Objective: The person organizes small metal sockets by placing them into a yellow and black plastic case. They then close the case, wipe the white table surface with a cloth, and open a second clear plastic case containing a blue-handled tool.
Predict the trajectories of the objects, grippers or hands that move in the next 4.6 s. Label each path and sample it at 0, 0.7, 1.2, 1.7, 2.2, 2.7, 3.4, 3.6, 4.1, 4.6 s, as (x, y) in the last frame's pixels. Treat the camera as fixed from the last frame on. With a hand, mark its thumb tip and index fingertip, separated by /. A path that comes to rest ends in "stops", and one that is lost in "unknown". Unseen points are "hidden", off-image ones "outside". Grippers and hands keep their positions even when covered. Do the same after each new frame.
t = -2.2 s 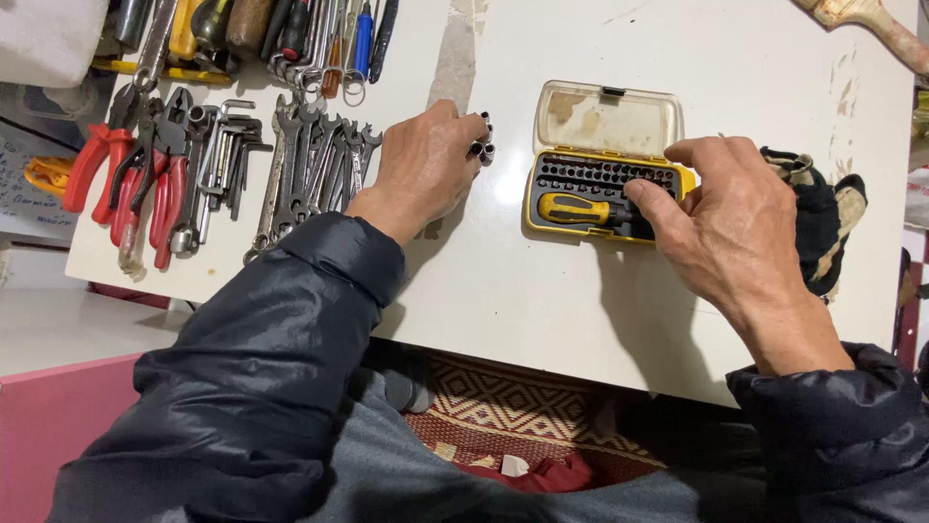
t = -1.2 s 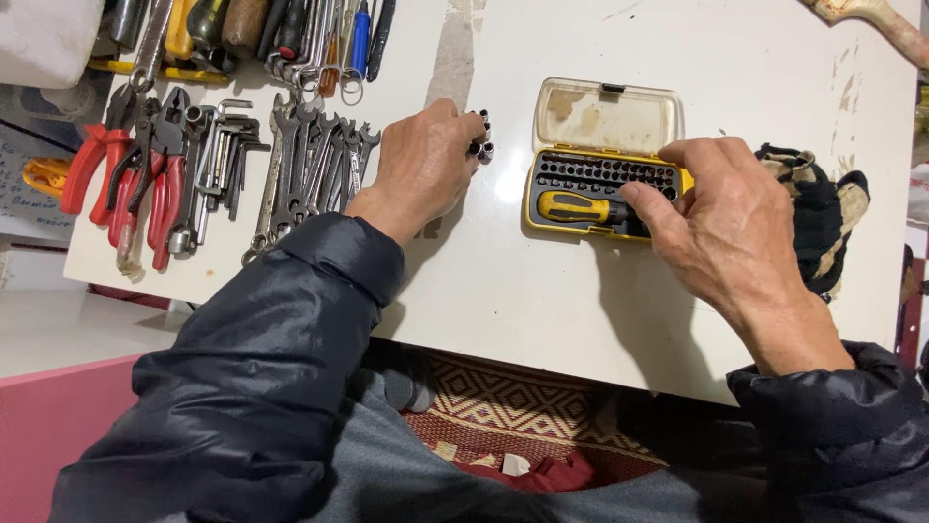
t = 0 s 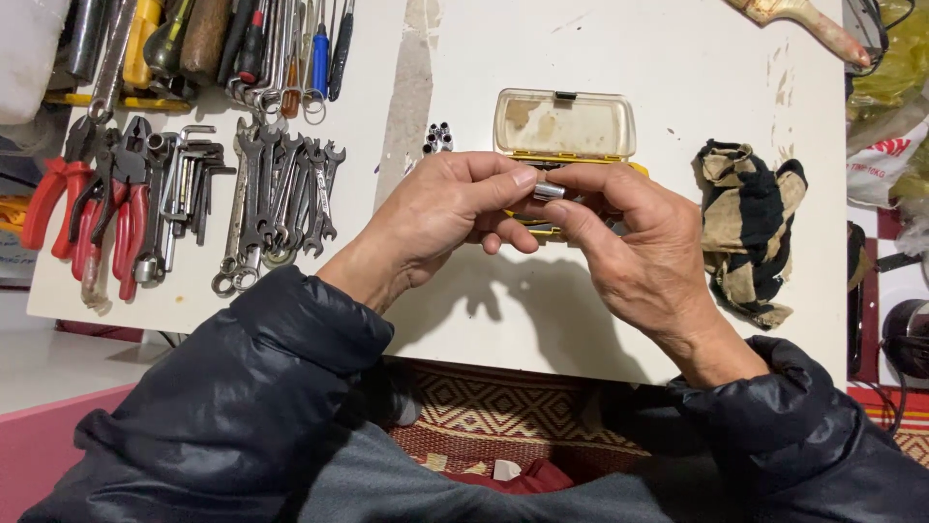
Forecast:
small chrome socket: (549, 190) (551, 214) (538, 207) (546, 210) (561, 219) (610, 184) (591, 188) (598, 189) hidden hidden
left hand: (535, 178)/(545, 190) (553, 194)/(535, 222) (525, 196)/(530, 205) (535, 195)/(540, 210) (556, 202)/(551, 215) (512, 221)/(495, 189) (505, 229)/(495, 213) stops
right hand: (551, 203)/(546, 178) (548, 223)/(547, 202) (539, 225)/(536, 201) (543, 221)/(542, 197) (557, 228)/(556, 207) (618, 187)/(625, 175) (593, 192)/(595, 179) (593, 196)/(595, 178) (593, 188)/(598, 186) (585, 191)/(596, 186)

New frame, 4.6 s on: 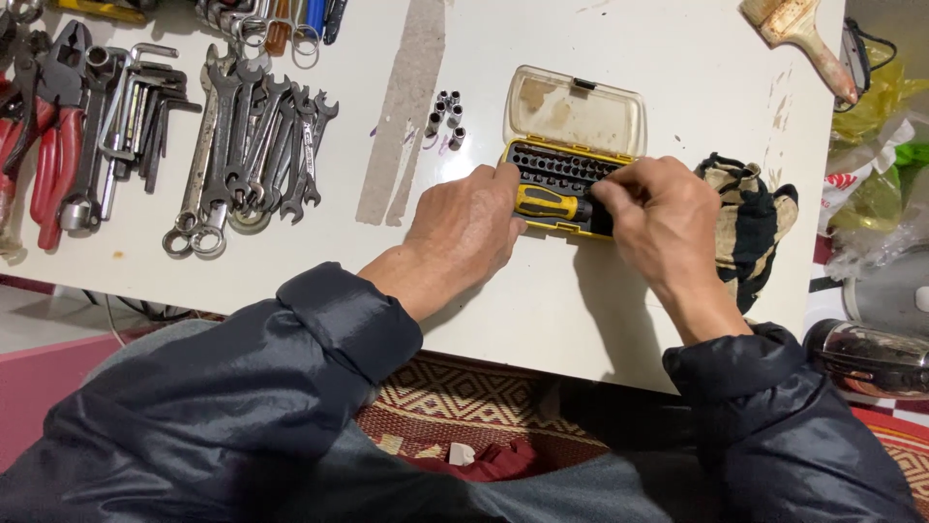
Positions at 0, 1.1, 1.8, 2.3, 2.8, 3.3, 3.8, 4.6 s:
small chrome socket: (457, 138) (457, 138) (457, 138) (457, 131) (491, 134) (541, 139) (581, 200) (583, 221)
left hand: (513, 220)/(505, 196) (512, 224)/(500, 191) (433, 135)/(431, 114) (448, 143)/(449, 114) (447, 133)/(444, 127) (533, 132)/(526, 146) (554, 193)/(565, 209) (466, 92)/(471, 88)
right hand: (598, 188)/(610, 185) (615, 172)/(647, 178) (644, 178)/(672, 160) (643, 182)/(672, 170) (640, 183)/(670, 168) (601, 206)/(613, 175) (570, 212)/(582, 195) (571, 234)/(583, 219)

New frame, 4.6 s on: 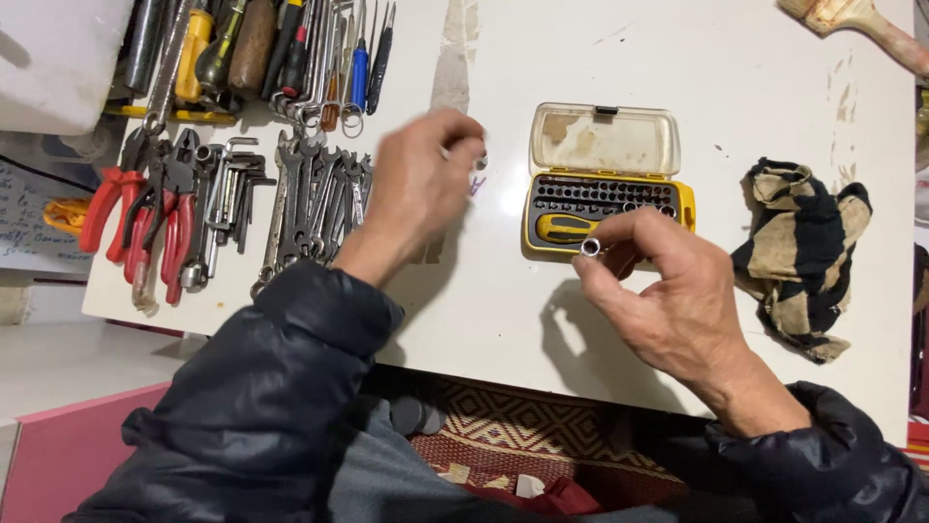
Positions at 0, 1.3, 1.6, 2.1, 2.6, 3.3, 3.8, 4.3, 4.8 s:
small chrome socket: (591, 247) (518, 304) (516, 303) (516, 303) (516, 303) (516, 303) (516, 303) (523, 305) (572, 279)
small chrome socket: hidden hidden hidden (558, 215) (588, 233) (505, 252) (504, 252) (503, 253) hidden
left hand: (475, 141)/(483, 135) (468, 174)/(452, 164) (459, 178)/(451, 169) (555, 209)/(563, 205) (580, 233)/(594, 226) (500, 253)/(483, 258) (494, 287)/(493, 270) (514, 303)/(505, 300) (564, 281)/(571, 271)
right hand: (583, 260)/(595, 244) (524, 314)/(520, 293) (536, 328)/(538, 289) (604, 278)/(608, 254) (591, 250)/(594, 234) (581, 272)/(596, 248) (606, 259)/(607, 239) (610, 258)/(615, 241) (576, 305)/(572, 279)

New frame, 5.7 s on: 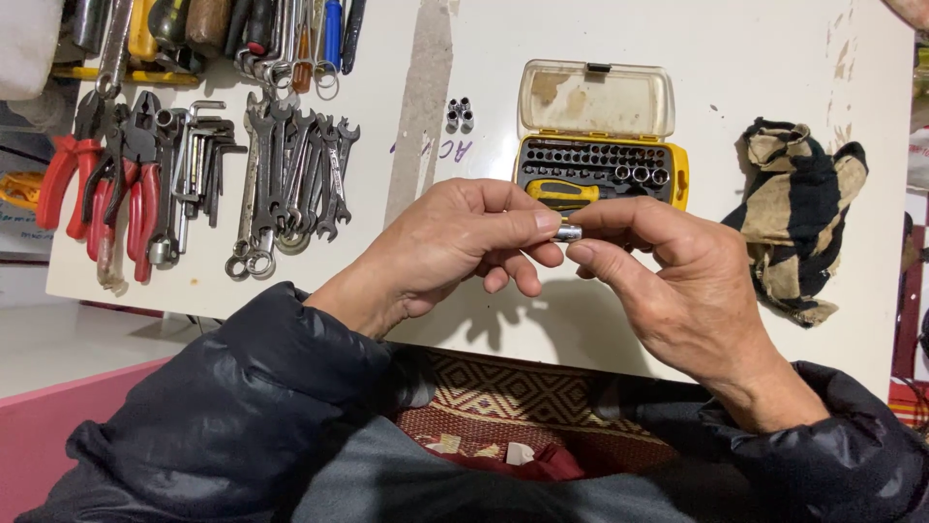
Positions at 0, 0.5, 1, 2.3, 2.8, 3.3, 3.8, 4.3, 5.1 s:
small chrome socket: (568, 232) (564, 235) (561, 238) (566, 231) (577, 221) (577, 218) hidden hidden (600, 170)
left hand: (555, 221)/(553, 232) (556, 217)/(553, 237) (558, 217)/(549, 236) (568, 208)/(572, 217) (580, 243)/(593, 204) (574, 231)/(590, 205) (559, 235)/(576, 224) (568, 265)/(570, 243) (552, 258)/(559, 249)
right hand: (576, 244)/(573, 222) (571, 249)/(569, 229) (559, 254)/(563, 238) (565, 246)/(570, 228) (577, 239)/(591, 229) (601, 232)/(591, 215) (578, 238)/(574, 231) (641, 231)/(640, 224) (608, 178)/(614, 166)

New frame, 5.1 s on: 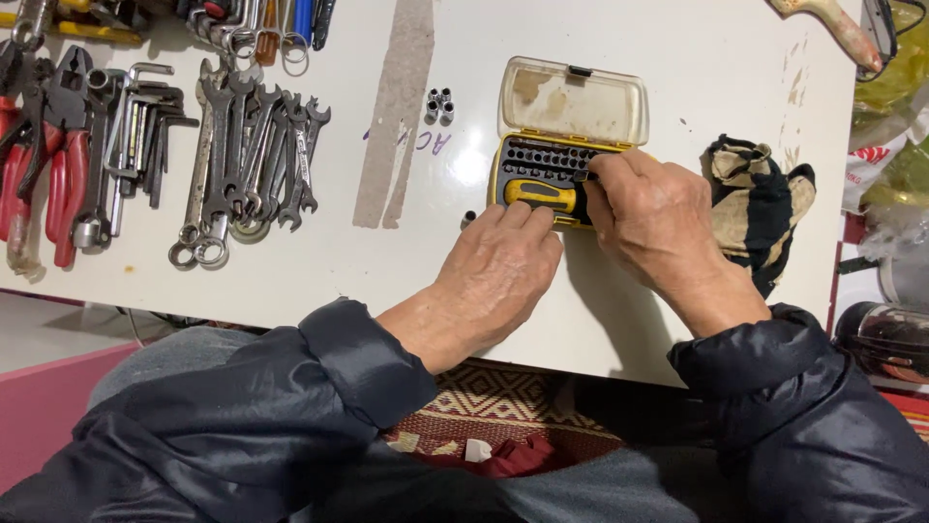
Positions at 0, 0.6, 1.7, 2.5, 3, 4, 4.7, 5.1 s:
left hand: (531, 259)/(538, 252) (529, 259)/(532, 258) (527, 262)/(526, 264) (524, 264)/(527, 264) (524, 264)/(527, 264) (524, 265)/(525, 267) (525, 266)/(530, 269) (529, 264)/(534, 269)
right hand: (588, 183)/(595, 172) (588, 176)/(588, 172) (616, 194)/(593, 182) (601, 187)/(607, 176) (595, 180)/(602, 174) (585, 168)/(622, 180) (577, 172)/(589, 169) (576, 173)/(587, 166)

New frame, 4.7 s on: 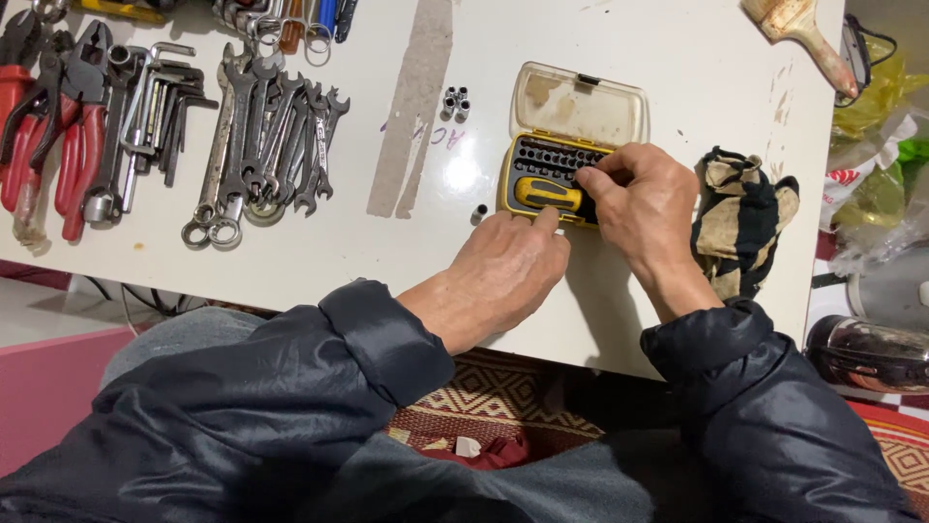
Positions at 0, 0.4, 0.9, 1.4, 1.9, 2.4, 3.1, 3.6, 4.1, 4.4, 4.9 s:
small chrome socket: (479, 214) (479, 214) (479, 214) (482, 216) (483, 217) (533, 176) hidden hidden hidden hidden hidden
left hand: (534, 259)/(538, 262) (539, 256)/(543, 262) (433, 192)/(431, 164) (477, 224)/(456, 220) (479, 222)/(473, 216) (566, 176)/(563, 169) (576, 177)/(563, 179) (583, 171)/(557, 187) (589, 174)/(569, 184) (585, 191)/(581, 171) (527, 112)/(522, 116)
right hand: (585, 172)/(597, 170) (585, 173)/(595, 167) (610, 159)/(615, 162) (697, 143)/(699, 147) (688, 148)/(693, 160) (715, 143)/(715, 159) (730, 156)/(732, 168) (725, 159)/(727, 171) (722, 163)/(726, 175) (720, 162)/(722, 174) (719, 156)/(724, 168)

